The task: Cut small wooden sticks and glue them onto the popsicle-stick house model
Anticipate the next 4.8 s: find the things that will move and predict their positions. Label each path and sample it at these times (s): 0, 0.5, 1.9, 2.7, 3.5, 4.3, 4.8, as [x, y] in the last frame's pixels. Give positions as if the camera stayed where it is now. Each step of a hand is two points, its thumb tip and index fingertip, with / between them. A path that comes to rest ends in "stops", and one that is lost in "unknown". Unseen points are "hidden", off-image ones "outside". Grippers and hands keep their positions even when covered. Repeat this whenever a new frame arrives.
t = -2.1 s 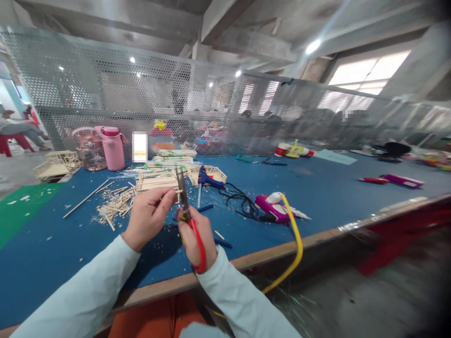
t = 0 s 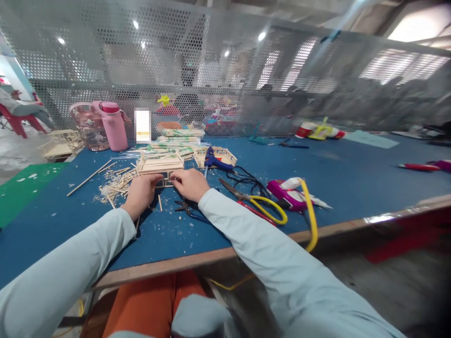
small wooden stick: [167, 178] [167, 178] [159, 179] [160, 179] [189, 156] [169, 178] [170, 178]
left hand: [158, 178]/[165, 177] [157, 179]/[163, 178] [145, 179]/[149, 176] [157, 180]/[158, 183] [156, 179]/[156, 185] [169, 183]/[173, 180] [169, 184]/[172, 184]
right hand: [173, 180]/[169, 180] [174, 182]/[171, 181] [171, 186]/[164, 177] [171, 186]/[163, 178] [191, 162]/[188, 151] [170, 178]/[172, 184] [170, 174]/[173, 180]

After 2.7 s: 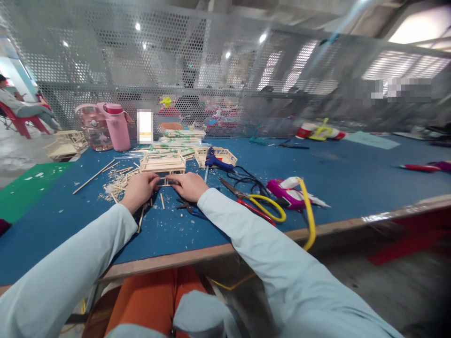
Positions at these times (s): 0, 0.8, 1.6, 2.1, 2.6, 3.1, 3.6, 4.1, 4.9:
small wooden stick: [163, 178] [191, 156] [172, 177] [173, 177] [172, 180] [173, 178] [173, 179] [173, 182] [172, 178]
left hand: [160, 179]/[161, 183] [159, 178]/[159, 184] [172, 182]/[175, 179] [172, 182]/[174, 183] [172, 182]/[174, 181] [175, 184]/[178, 183] [173, 183]/[177, 180] [175, 184]/[179, 183] [174, 181]/[175, 179]
right hand: [173, 185]/[165, 177] [193, 161]/[189, 151] [173, 177]/[175, 183] [173, 173]/[176, 179] [180, 167]/[180, 177] [175, 175]/[174, 182] [175, 176]/[175, 183] [176, 179]/[173, 182] [187, 176]/[186, 177]

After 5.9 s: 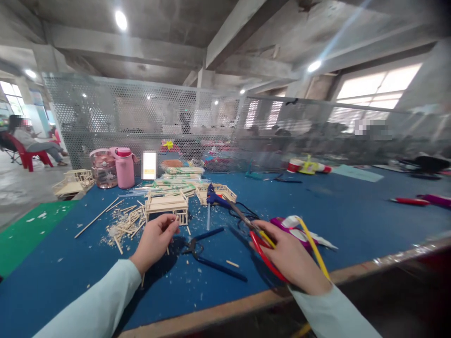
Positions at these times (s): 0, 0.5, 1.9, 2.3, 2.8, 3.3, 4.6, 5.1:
scissors with red and yellow handles: [255, 233] [207, 204] [195, 226] [197, 228] [196, 227] [195, 227] [197, 225] [196, 230]
small wooden stick: [177, 218] [175, 209] [182, 215] [180, 212] [179, 211] [178, 215] [179, 211] [180, 215]
left hand: [181, 220]/[180, 221] [178, 210]/[179, 211] [179, 216]/[183, 219] [176, 218]/[181, 221] [178, 213]/[180, 218] [177, 216]/[180, 214] stops
right hand: [250, 239]/[249, 224] [197, 212]/[196, 197] [192, 234]/[181, 214] [194, 234]/[184, 225] [193, 234]/[181, 215] [192, 236]/[181, 213] [184, 228]/[182, 217] [173, 239]/[178, 214]

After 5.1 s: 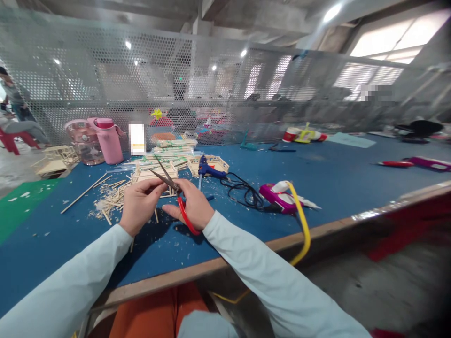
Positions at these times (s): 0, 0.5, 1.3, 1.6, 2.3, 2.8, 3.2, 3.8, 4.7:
left hand: [166, 185]/[167, 181] [167, 186]/[170, 183] [175, 188]/[175, 186] [169, 182]/[170, 181] [169, 185]/[170, 184] [171, 187]/[173, 187] [170, 187]/[174, 183] [167, 179]/[169, 180] [164, 182]/[167, 182]
right hand: [162, 208]/[168, 184] [162, 210]/[168, 185] [168, 199]/[171, 191] [165, 203]/[172, 182] [162, 207]/[172, 181] [163, 204]/[173, 180] [164, 202]/[169, 184] [168, 200]/[164, 181] [171, 201]/[169, 199]

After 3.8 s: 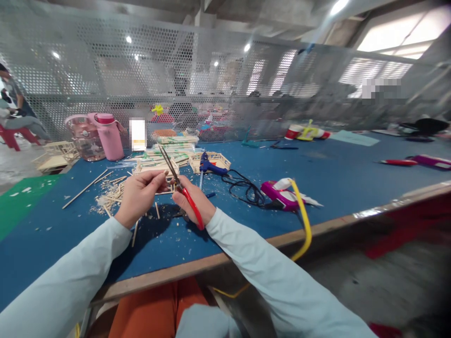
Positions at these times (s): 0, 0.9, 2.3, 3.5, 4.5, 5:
scissors with red and yellow handles: [182, 189] [181, 193] [246, 206] [251, 207] stops
blue-handled pincers: [192, 215] [192, 215] [192, 215] [178, 167] [173, 183] [172, 184]
left hand: [169, 174]/[170, 176] [166, 177]/[169, 178] [167, 181]/[171, 184] [164, 171]/[170, 177] [160, 171]/[163, 173] [158, 173]/[162, 177]
right hand: [169, 195]/[166, 177] [173, 197]/[170, 194] [242, 206]/[240, 203] [171, 175]/[164, 168] [180, 199]/[162, 176] [178, 196]/[164, 189]

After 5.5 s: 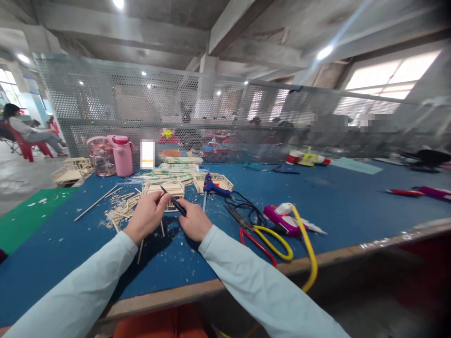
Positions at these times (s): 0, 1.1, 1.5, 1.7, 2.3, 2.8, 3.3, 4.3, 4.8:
scissors with red and yellow handles: [252, 230] [252, 230] [252, 230] [250, 232] [224, 223] [194, 219] [194, 218] [205, 218] [246, 225]
blue-handled pincers: [175, 203] [195, 211] [207, 242] stops
small wooden stick: hidden [167, 189] [172, 191] [175, 195] [180, 199] [179, 204] [180, 205] [175, 196] [163, 199]
left hand: [169, 192]/[167, 205] [167, 190]/[172, 198] [172, 196]/[175, 191] [174, 198]/[177, 193] [182, 203]/[181, 204] [179, 207]/[182, 206] [180, 206]/[184, 204] [176, 197]/[175, 198] [159, 201]/[160, 205]
right hand: [182, 216]/[171, 207] [204, 227]/[196, 209] [225, 236]/[227, 217] [250, 234]/[250, 226] [222, 230]/[215, 209] [184, 231]/[190, 211] [187, 228]/[189, 210] [196, 223]/[196, 210] [248, 230]/[245, 224]

